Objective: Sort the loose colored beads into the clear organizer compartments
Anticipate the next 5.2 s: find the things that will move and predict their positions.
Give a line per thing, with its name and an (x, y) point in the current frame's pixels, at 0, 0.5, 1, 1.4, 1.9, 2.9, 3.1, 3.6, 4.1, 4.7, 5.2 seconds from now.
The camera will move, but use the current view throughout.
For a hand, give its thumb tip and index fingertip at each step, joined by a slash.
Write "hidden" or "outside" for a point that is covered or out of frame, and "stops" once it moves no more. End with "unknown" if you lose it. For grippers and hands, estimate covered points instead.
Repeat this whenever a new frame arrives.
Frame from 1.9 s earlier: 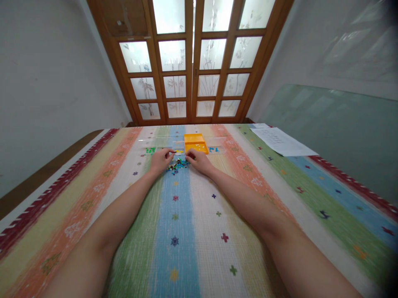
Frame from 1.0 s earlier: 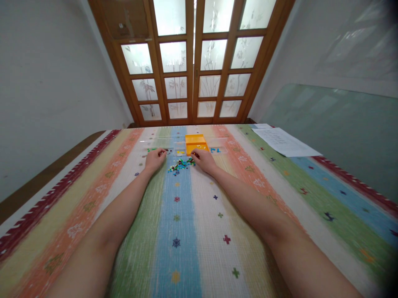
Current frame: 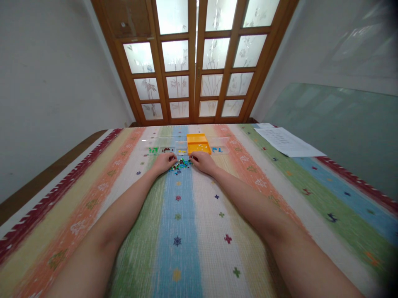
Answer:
green bead: hidden hidden hidden hidden hidden hidden hidden hidden hidden (172, 156) (154, 147)
left hand: (177, 161)/(177, 162) (185, 161)/(185, 162) (180, 160)/(182, 160) (178, 160)/(182, 160) (172, 159)/(176, 158) (183, 159)/(184, 160) (183, 159)/(184, 160) (176, 160)/(182, 159) (173, 159)/(174, 160) (175, 157)/(176, 157) (156, 146)/(156, 147)
right hand: (191, 159)/(190, 160) (187, 162)/(187, 163) (195, 154)/(194, 155) (205, 148)/(204, 149) (199, 151)/(200, 151) (187, 161)/(188, 160) (187, 161)/(187, 161) (203, 146)/(203, 143) (189, 159)/(185, 157) (184, 166)/(179, 164) (184, 168)/(178, 165)

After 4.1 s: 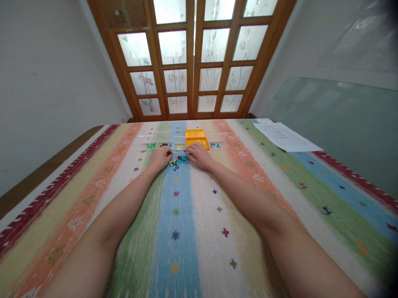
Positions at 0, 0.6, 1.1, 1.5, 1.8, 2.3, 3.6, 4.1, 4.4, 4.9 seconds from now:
green bead: hidden (170, 152) (151, 143) hidden hidden hidden hidden hidden hidden hidden
left hand: (171, 155)/(172, 156) (173, 153)/(174, 153) (153, 142)/(154, 142) (151, 145)/(151, 142) (172, 157)/(173, 157) (178, 157)/(179, 156) (169, 149)/(169, 148) (163, 144)/(162, 145) (162, 144)/(162, 140) (175, 162)/(178, 162)
right hand: (187, 155)/(183, 153) (182, 162)/(177, 160) (182, 164)/(176, 161) (183, 161)/(179, 160) (185, 157)/(183, 158) (185, 156)/(184, 157) (188, 152)/(187, 154) (186, 156)/(186, 157) (183, 160)/(184, 161) (189, 154)/(188, 156)

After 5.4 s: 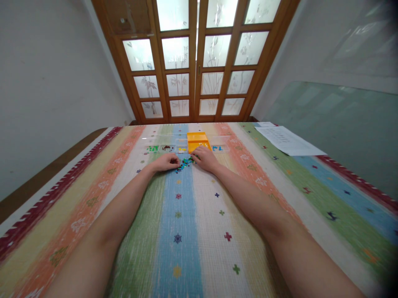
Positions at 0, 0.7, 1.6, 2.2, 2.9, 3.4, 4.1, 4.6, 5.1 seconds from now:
green bead: hidden (181, 163) (151, 146) hidden hidden hidden hidden hidden hidden
brown bead: hidden hidden hidden hidden hidden (179, 159) (166, 147) hidden hidden
blue bead: hidden hidden hidden hidden hidden hidden (189, 158) (214, 141) (212, 141)
left hand: (180, 167)/(179, 167) (182, 166)/(180, 167) (154, 146)/(154, 148) (173, 156)/(173, 157) (180, 165)/(180, 166) (179, 163)/(180, 163) (166, 149)/(167, 148) (169, 150)/(170, 147) (179, 158)/(182, 158)
right hand: (192, 156)/(191, 158) (191, 157)/(191, 159) (183, 166)/(179, 166) (184, 165)/(180, 166) (190, 162)/(187, 162) (187, 166)/(183, 166) (190, 161)/(189, 160) (215, 143)/(213, 143) (212, 144)/(210, 144)

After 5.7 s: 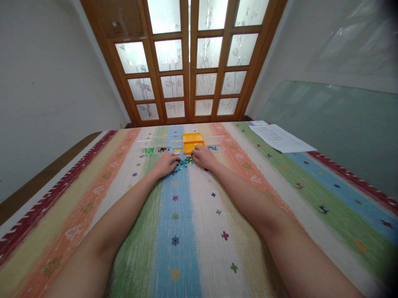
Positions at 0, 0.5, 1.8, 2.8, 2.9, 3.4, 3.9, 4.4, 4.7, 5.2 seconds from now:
blue bead: hidden hidden (184, 156) (209, 141) (211, 140) hidden hidden hidden hidden hidden
left hand: (178, 163)/(182, 162) (177, 163)/(180, 162) (181, 157)/(180, 157) (178, 161)/(180, 159) (178, 161)/(182, 159) (179, 163)/(180, 163) (176, 159)/(176, 160) (172, 157)/(173, 158) (171, 157)/(172, 159) (169, 157)/(170, 158)
right hand: (193, 156)/(192, 157) (192, 157)/(191, 157) (182, 159)/(182, 159) (209, 143)/(208, 144) (211, 143)/(211, 144) (199, 148)/(199, 150) (192, 163)/(191, 163) (186, 164)/(184, 165) stops

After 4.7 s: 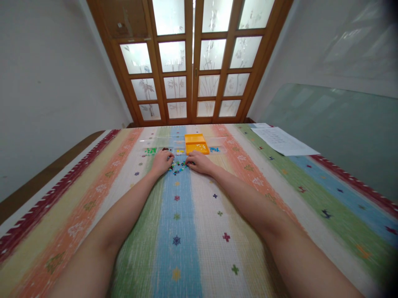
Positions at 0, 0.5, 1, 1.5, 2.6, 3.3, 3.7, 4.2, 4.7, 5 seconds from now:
yellow bead: hidden (186, 160) (185, 147) (184, 147) hidden hidden hidden hidden hidden hidden
left hand: (173, 157)/(174, 159) (171, 157)/(172, 158) (169, 168)/(169, 168) (168, 171)/(170, 169) (172, 156)/(170, 156) (171, 153)/(175, 148) (166, 154)/(170, 154) (167, 155)/(171, 155) (171, 157)/(175, 158) (177, 160)/(180, 161)
right hand: (188, 164)/(186, 166) (187, 164)/(186, 165) (184, 148)/(183, 148) (185, 148)/(183, 149) (183, 151)/(181, 152) (184, 150)/(182, 151) (176, 164)/(173, 165) (174, 165)/(174, 166) (187, 149)/(186, 148) (187, 149)/(183, 147)

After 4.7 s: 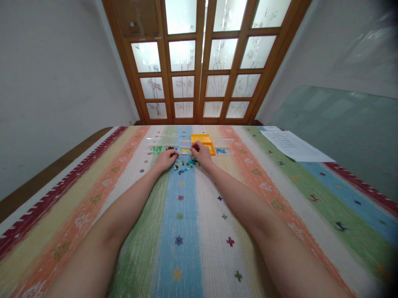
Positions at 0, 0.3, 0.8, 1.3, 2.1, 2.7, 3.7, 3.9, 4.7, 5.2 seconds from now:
left hand: (177, 156)/(180, 157) (182, 160)/(185, 161) (185, 163)/(187, 163) (185, 163)/(187, 163) (186, 164)/(187, 163) (186, 164)/(187, 163) (186, 163)/(187, 163) (185, 163)/(187, 163) (190, 167)/(194, 166) (186, 160)/(190, 161)
right hand: (193, 149)/(192, 148) (193, 149)/(188, 147) (198, 143)/(194, 143) (199, 165)/(197, 165) (210, 150)/(208, 149) (207, 155)/(204, 155) (205, 157)/(202, 158) (207, 153)/(203, 150) (205, 155)/(202, 152) (204, 155)/(201, 153)

